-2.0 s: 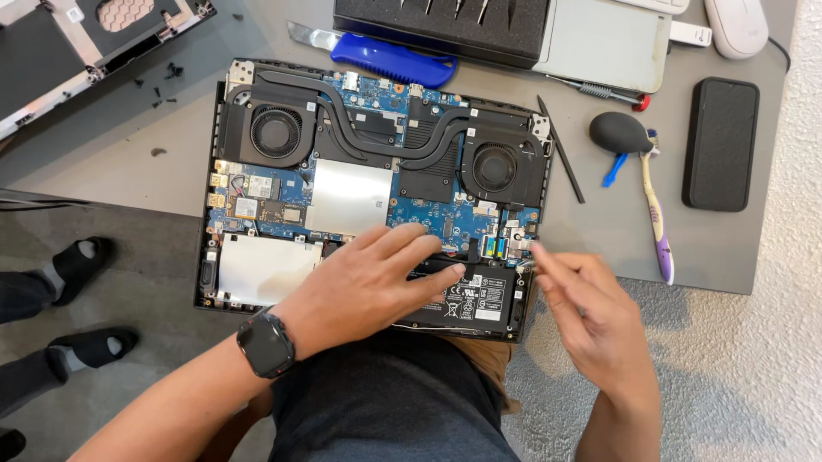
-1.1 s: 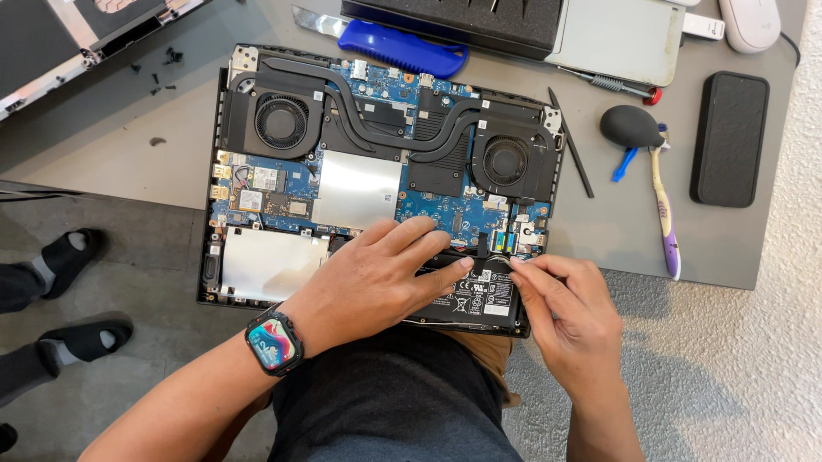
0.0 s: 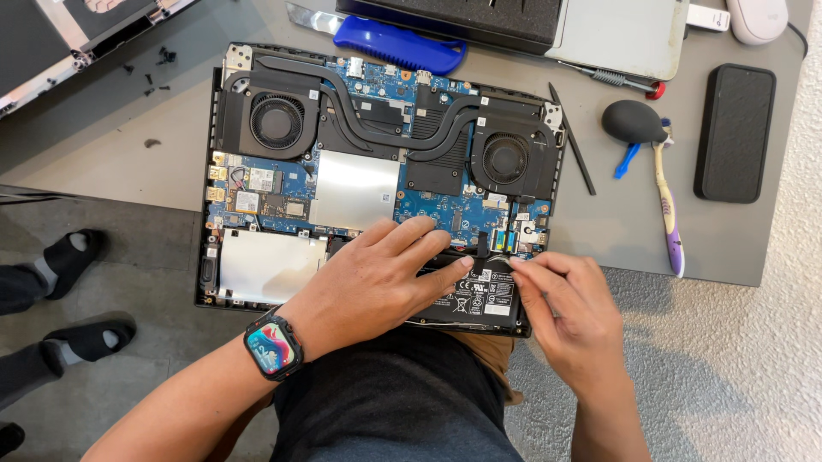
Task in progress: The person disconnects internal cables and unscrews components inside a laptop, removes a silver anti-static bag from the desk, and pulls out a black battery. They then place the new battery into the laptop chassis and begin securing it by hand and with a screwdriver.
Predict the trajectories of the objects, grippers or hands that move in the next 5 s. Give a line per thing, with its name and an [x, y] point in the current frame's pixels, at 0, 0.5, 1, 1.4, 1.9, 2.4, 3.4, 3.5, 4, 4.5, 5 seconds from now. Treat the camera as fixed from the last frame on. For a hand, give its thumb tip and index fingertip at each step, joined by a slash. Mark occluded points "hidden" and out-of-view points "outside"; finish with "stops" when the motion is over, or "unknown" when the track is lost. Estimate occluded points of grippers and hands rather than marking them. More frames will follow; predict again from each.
curved metal tweezers: [511, 262] [525, 237] [517, 235] [518, 236] [499, 290] [494, 298] [499, 298] [496, 300] [502, 306] [498, 307] [512, 311]
right hand: [522, 278]/[516, 258] [496, 237]/[492, 232] [487, 236]/[487, 235] [489, 236]/[490, 237] [491, 284]/[487, 267] [489, 286]/[489, 270] [498, 289]/[490, 266] [500, 289]/[491, 269] [496, 287]/[493, 268] [492, 286]/[490, 273] [507, 300]/[494, 267]

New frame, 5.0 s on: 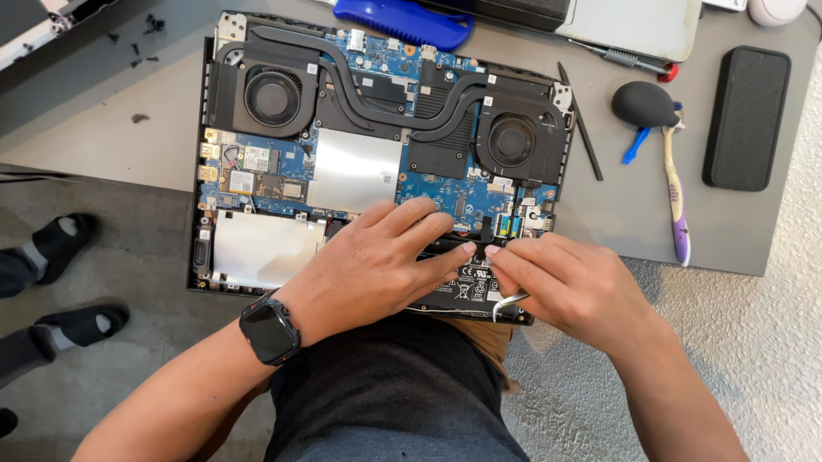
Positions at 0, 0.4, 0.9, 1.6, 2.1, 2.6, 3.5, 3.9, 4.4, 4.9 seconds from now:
curved metal tweezers: [514, 298] [493, 302] [497, 287] [497, 292] [510, 279] [520, 266] [517, 258] [523, 234] [536, 213] [539, 198]
left hand: [455, 271]/[467, 249] [455, 270]/[467, 251] [455, 269]/[465, 250] [458, 274]/[474, 232] [461, 270]/[475, 231] [458, 274]/[472, 231] [462, 269]/[473, 237] [464, 268]/[471, 237] [465, 260]/[449, 250] [471, 304]/[511, 220]
right hand: [509, 286]/[496, 252] [500, 266]/[491, 262] [492, 274]/[500, 269] [515, 266]/[497, 263] [498, 243]/[499, 243] [503, 235]/[506, 234] [501, 247]/[496, 238] [509, 223]/[506, 218] [500, 202]/[500, 192] [500, 204]/[509, 190]

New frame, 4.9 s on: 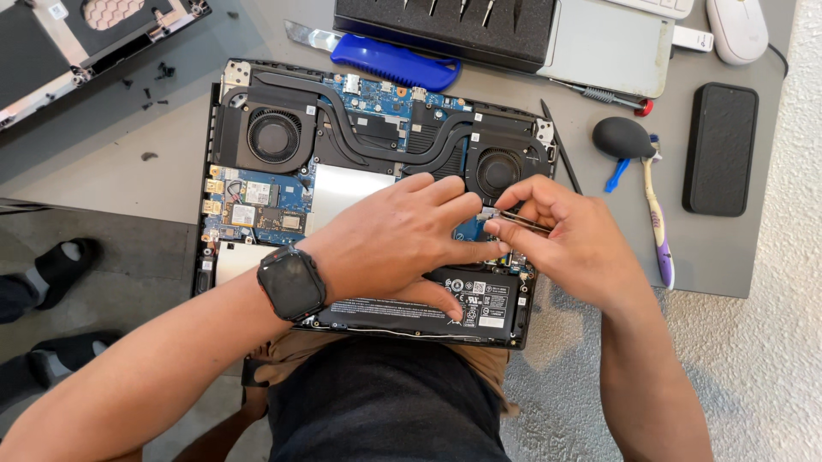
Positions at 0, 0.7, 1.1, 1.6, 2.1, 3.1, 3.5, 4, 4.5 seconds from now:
curved metal tweezers: [527, 223] [570, 207] [605, 314] [603, 275] [601, 244] [613, 240] stops
red-capped precision screwdriver: [604, 94] [604, 94] [604, 94] [604, 94] [604, 94] [604, 94] [609, 87] [637, 94] hidden
left hand: [463, 327]/[500, 246] [458, 316]/[491, 236] [450, 237]/[476, 212] [319, 326]/[311, 242] [310, 361]/[300, 241] [327, 333]/[331, 277] [328, 333]/[338, 268] [339, 333]/[332, 265] [330, 329]/[321, 275]
right hand: [491, 230]/[498, 216] [531, 208]/[531, 192] [551, 317]/[566, 285] [503, 347]/[523, 291] [608, 254]/[603, 228] [492, 342]/[496, 306] [674, 120]/[668, 103] [664, 105]/[676, 102] unknown

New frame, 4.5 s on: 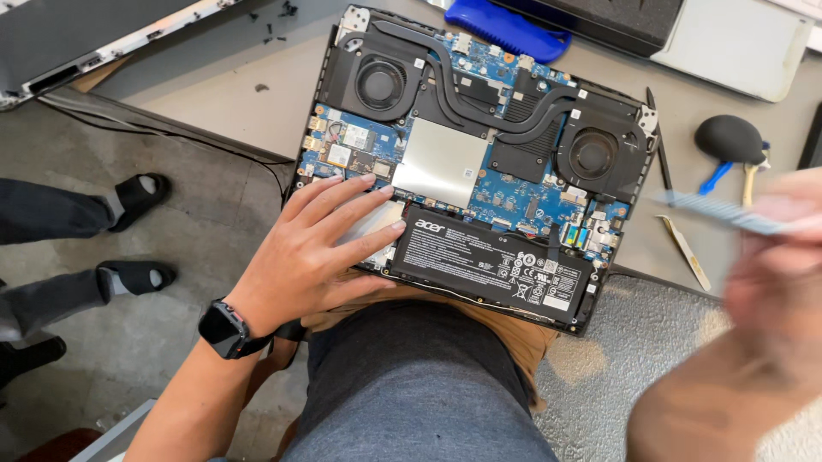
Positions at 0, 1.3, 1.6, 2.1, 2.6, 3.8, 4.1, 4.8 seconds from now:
red-capped precision screwdriver: hidden [413, 308] [398, 308] [387, 308] [388, 303] [418, 274] [424, 267] [442, 263]
left hand: [398, 283]/[400, 230] [395, 278]/[406, 241] [394, 277]/[407, 242] [390, 290]/[402, 271] [395, 279]/[400, 268] [398, 293]/[402, 268] [405, 284]/[395, 265] [402, 296]/[390, 263]

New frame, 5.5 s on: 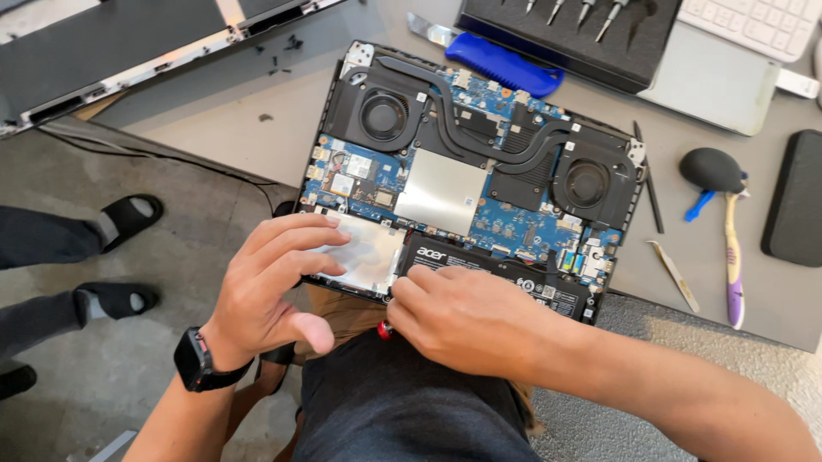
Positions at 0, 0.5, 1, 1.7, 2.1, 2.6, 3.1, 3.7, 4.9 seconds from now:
red-capped precision screwdriver: [387, 329] [386, 331] [393, 336] [457, 190] [454, 194] [597, 232] [595, 348] [583, 354] [591, 324]
left hand: [325, 353]/[333, 274] [331, 348]/[338, 271] [339, 346]/[350, 268] [343, 338]/[345, 260] [343, 335]/[347, 258] [394, 291]/[379, 253] [416, 308]/[410, 250] [442, 319]/[440, 237] [455, 336]/[463, 248]
right hand: [400, 322]/[416, 317] [391, 319]/[413, 320] [386, 319]/[416, 317] [469, 198]/[470, 181] [460, 199]/[462, 185] [564, 238]/[608, 245] [548, 356]/[588, 311] [546, 352]/[589, 319] [556, 305]/[573, 267]

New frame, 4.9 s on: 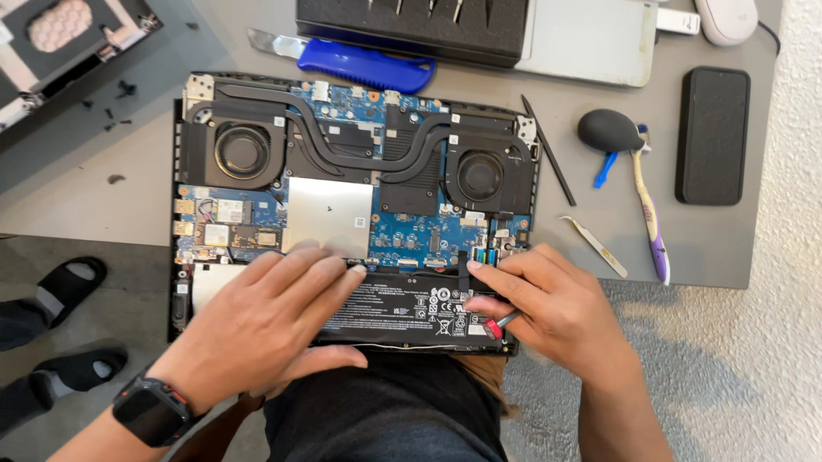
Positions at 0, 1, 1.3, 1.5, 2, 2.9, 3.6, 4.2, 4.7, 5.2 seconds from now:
red-capped precision screwdriver: [505, 322] [494, 270] [492, 269] [492, 267] [492, 267] [483, 257] [487, 255] [575, 360] [355, 319] [344, 323]
battery cable with connector and black tape: [462, 269] [456, 256] [456, 257] [458, 256] [459, 258] [453, 254] [464, 257] [486, 274] hidden hidden
left hand: [366, 367]/[355, 272] [363, 351]/[344, 289] [362, 352]/[346, 287] [349, 355]/[333, 278] [314, 362]/[290, 271] [319, 368]/[297, 271] [299, 380]/[267, 272] [273, 376]/[256, 263] [284, 367]/[254, 258] [284, 360]/[256, 271]
right hand: [471, 307]/[475, 267] [476, 252]/[470, 248] [485, 248]/[469, 250] [480, 252]/[470, 248] [480, 250]/[468, 248] [490, 247]/[470, 248] [483, 256]/[475, 252] [525, 330]/[522, 307] [330, 351]/[342, 270] [317, 351]/[323, 266]

